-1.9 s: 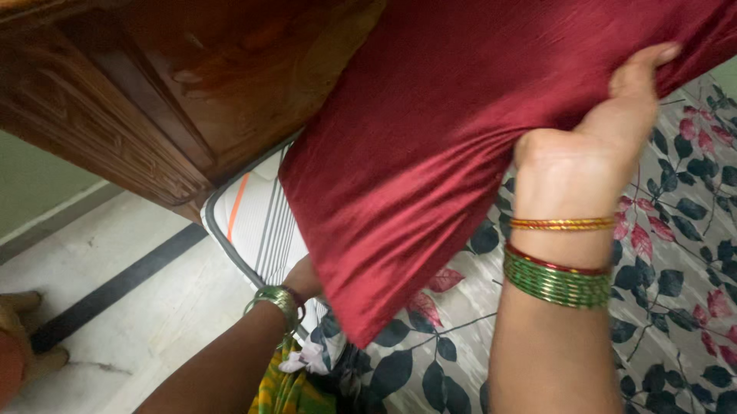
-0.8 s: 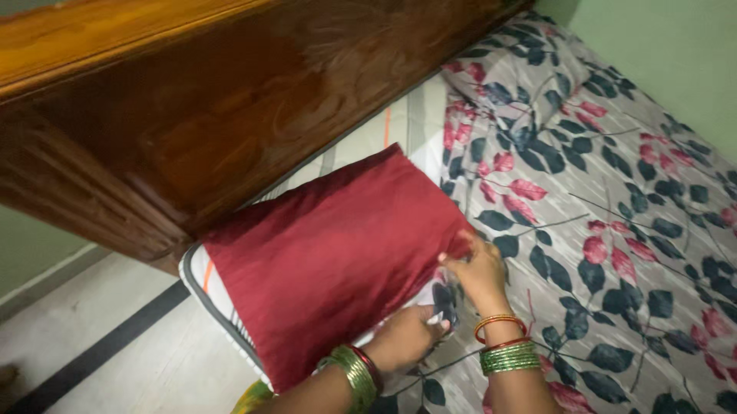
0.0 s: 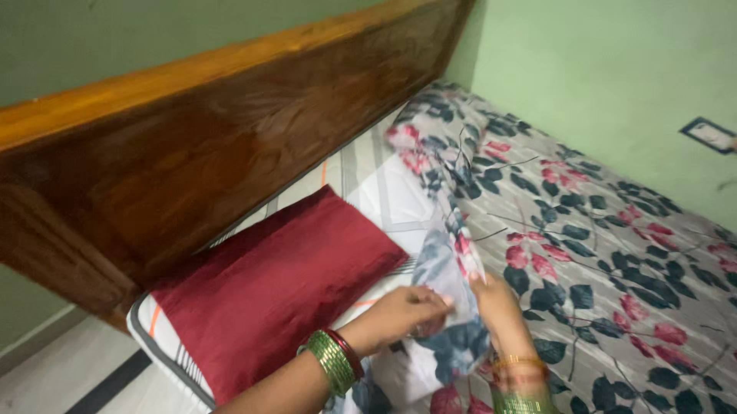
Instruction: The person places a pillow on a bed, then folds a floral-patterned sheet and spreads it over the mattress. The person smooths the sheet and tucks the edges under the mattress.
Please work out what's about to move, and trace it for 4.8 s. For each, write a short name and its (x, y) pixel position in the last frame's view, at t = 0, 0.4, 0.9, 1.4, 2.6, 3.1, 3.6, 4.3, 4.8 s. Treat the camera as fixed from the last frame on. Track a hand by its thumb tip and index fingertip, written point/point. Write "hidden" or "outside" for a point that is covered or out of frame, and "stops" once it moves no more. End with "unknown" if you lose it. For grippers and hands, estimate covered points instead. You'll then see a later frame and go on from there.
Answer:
floral bed sheet: (576, 270) (652, 313) (644, 326) (630, 354) (669, 344) (660, 345) stops
floral pillowcase: (438, 138) (438, 138) (438, 138) (438, 138) (438, 273) (441, 285) (444, 305) (442, 307) (440, 296)
left hand: (449, 304)/(440, 323) (464, 252)/(448, 264) (427, 302)/(425, 299) (409, 298)/(414, 286) (456, 316)/(422, 313) (395, 323)/(374, 321) (384, 362)/(362, 360) (374, 347)/(363, 353) (415, 315)/(406, 330)
right hand: (471, 275)/(471, 286) (468, 392)/(471, 397) (495, 359)/(489, 312) (418, 248)/(424, 240) outside (433, 351)/(422, 338) (449, 372)/(449, 366) (446, 392)/(449, 383) (412, 396)/(445, 337)

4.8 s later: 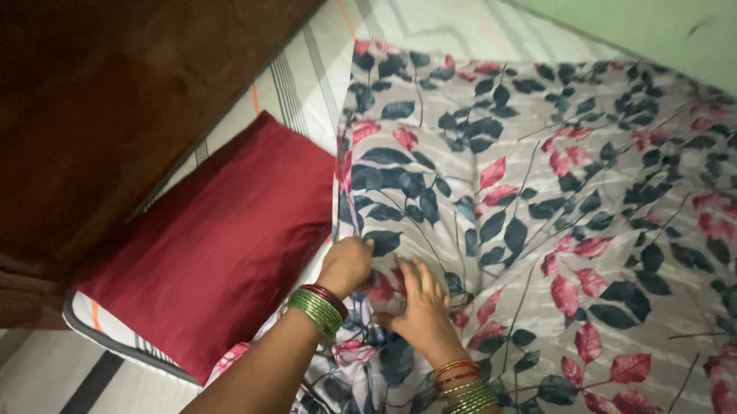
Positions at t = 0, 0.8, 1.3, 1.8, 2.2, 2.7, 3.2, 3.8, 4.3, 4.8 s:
floral pillowcase: (403, 207) (512, 268) (402, 276) (415, 293) (415, 310) (404, 331) (368, 338) (377, 340) (402, 337) (409, 331)
beige patterned pillow: hidden hidden hidden hidden hidden (430, 220) (415, 281) (420, 285) (429, 283) (428, 257)
left hand: (370, 240)/(365, 256) (564, 47)/(544, 101) (453, 238)/(416, 134) (420, 226)/(420, 193) (414, 207)/(401, 192) (417, 233)/(390, 157) (356, 221)/(364, 189) (377, 219)/(373, 234) (370, 209)/(381, 220) (343, 218)/(336, 205)
right hand: (379, 319)/(404, 256) (679, 145)/(675, 97) (438, 165)/(426, 180) (427, 241)/(409, 217) (435, 231)/(431, 200) (441, 198)/(433, 213) (428, 227)/(408, 236) (423, 229)/(436, 213) (408, 244)/(418, 234) (456, 223)/(462, 214)

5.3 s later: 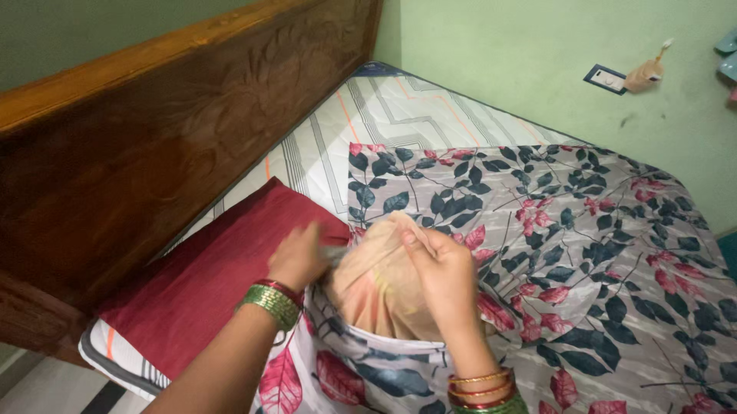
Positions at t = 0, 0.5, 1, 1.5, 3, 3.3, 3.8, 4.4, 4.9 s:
floral pillowcase: (374, 368) (378, 363) (358, 362) (350, 363) (358, 344) (336, 351) (333, 347) (319, 342) (365, 331)
beige patterned pillow: (386, 287) (386, 285) (369, 284) (366, 279) (317, 243) (304, 230) (305, 256) (364, 264) (423, 262)
left hand: (324, 256)/(317, 235) (394, 229)/(366, 245) (358, 231)/(352, 255) (307, 222)/(296, 233) (394, 241)/(375, 248) (343, 119)/(324, 136) (349, 169)/(339, 170) (299, 270)/(307, 197) (385, 246)/(373, 237)
right hand: (408, 236)/(405, 233) (429, 245)/(425, 233) (430, 270)/(447, 253) (457, 291)/(444, 292) (422, 297)/(411, 280) (411, 310)/(403, 298) (412, 255)/(421, 213) (448, 245)/(444, 238) (466, 253)/(491, 206)

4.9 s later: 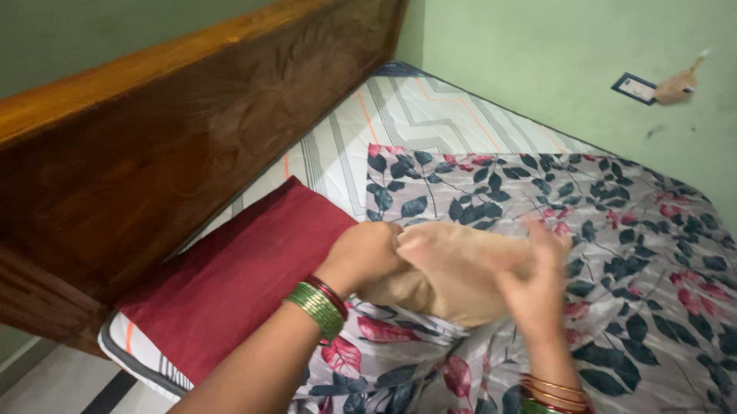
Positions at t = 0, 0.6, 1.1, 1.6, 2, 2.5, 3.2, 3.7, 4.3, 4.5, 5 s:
floral pillowcase: (386, 345) (403, 367) (411, 342) (389, 337) (378, 352) (389, 404) (387, 402) (378, 381) (379, 372) (374, 370) (389, 377)
beige patterned pillow: (449, 276) (466, 296) (516, 274) (581, 314) (553, 299) (465, 321) (440, 300) (404, 284) (349, 271) (344, 279) (350, 263)
left hand: (410, 257)/(396, 247) (417, 258)/(402, 242) (382, 278)/(381, 270) (347, 290)/(353, 282) (370, 271)/(371, 266) (495, 299)/(468, 231) (433, 255)/(433, 245) (372, 247)/(339, 197) (407, 281)/(391, 270) (396, 266)/(387, 265) (437, 222)/(432, 225)
right hand: (494, 269)/(524, 222) (452, 283)/(472, 261) (552, 242)/(572, 226) outside (705, 264)/(694, 244) (509, 238)/(498, 231) (534, 266)/(554, 256) (482, 257)/(477, 266) (443, 240)/(421, 263) (454, 262)/(444, 268) (452, 289)/(447, 292)

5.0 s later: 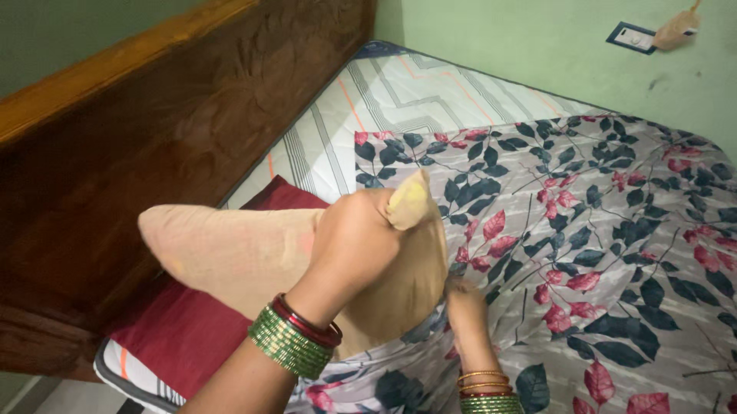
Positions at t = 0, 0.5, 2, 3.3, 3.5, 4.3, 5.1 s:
floral pillowcase: (391, 374) (412, 362) (430, 299) (425, 302) (442, 313) (496, 229) (362, 242)
beige patterned pillow: (322, 270) (356, 278) (313, 304) (312, 306) (318, 314) (305, 197) (205, 293)
left hand: (412, 216)/(409, 218) (417, 190)/(414, 186) (420, 328)/(390, 257) (388, 283)/(379, 279) (395, 285)/(381, 283) (176, 118)/(195, 142) (301, 227)/(296, 216)
right hand: (449, 277)/(445, 279) (511, 279)/(508, 280) (466, 254)/(462, 246) (434, 274)/(428, 249) (472, 285)/(466, 276) (548, 239)/(544, 235) (406, 199)/(401, 180)

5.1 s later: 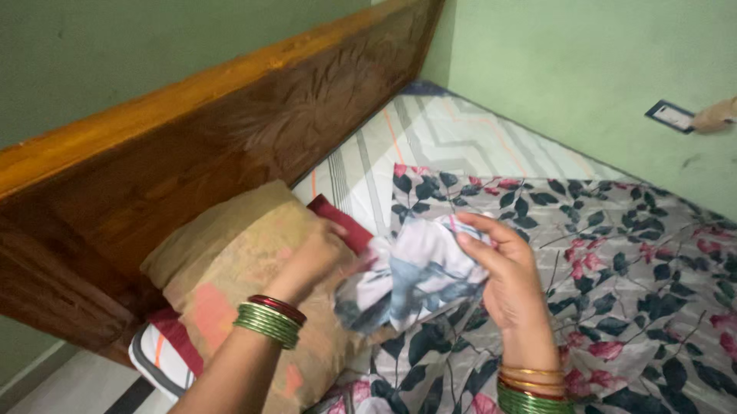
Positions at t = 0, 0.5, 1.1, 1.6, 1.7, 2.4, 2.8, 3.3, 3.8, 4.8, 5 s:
floral pillowcase: (415, 273) (458, 296) (482, 314) (483, 321) (470, 313) (417, 320) (409, 342) outside outside (430, 340) (427, 372)
beige patterned pillow: (256, 293) (236, 305) stops
left hand: (348, 246)/(344, 234) (398, 288)/(393, 276) (424, 242)/(389, 241) (437, 315)/(457, 270) (412, 281)/(424, 255) (385, 242)/(432, 265) (392, 268)/(414, 284) (443, 352)/(424, 301) (397, 240)/(396, 275) (371, 200)/(346, 142) (528, 278)/(504, 181)
right hand: (464, 240)/(460, 221) (564, 263)/(614, 199) (632, 247)/(635, 235) (558, 236)/(554, 214) (589, 236)/(588, 212) (545, 272)/(521, 243) (457, 333)/(489, 254) (457, 370)/(473, 301) (509, 382)/(517, 374) outside (657, 379)/(650, 313)

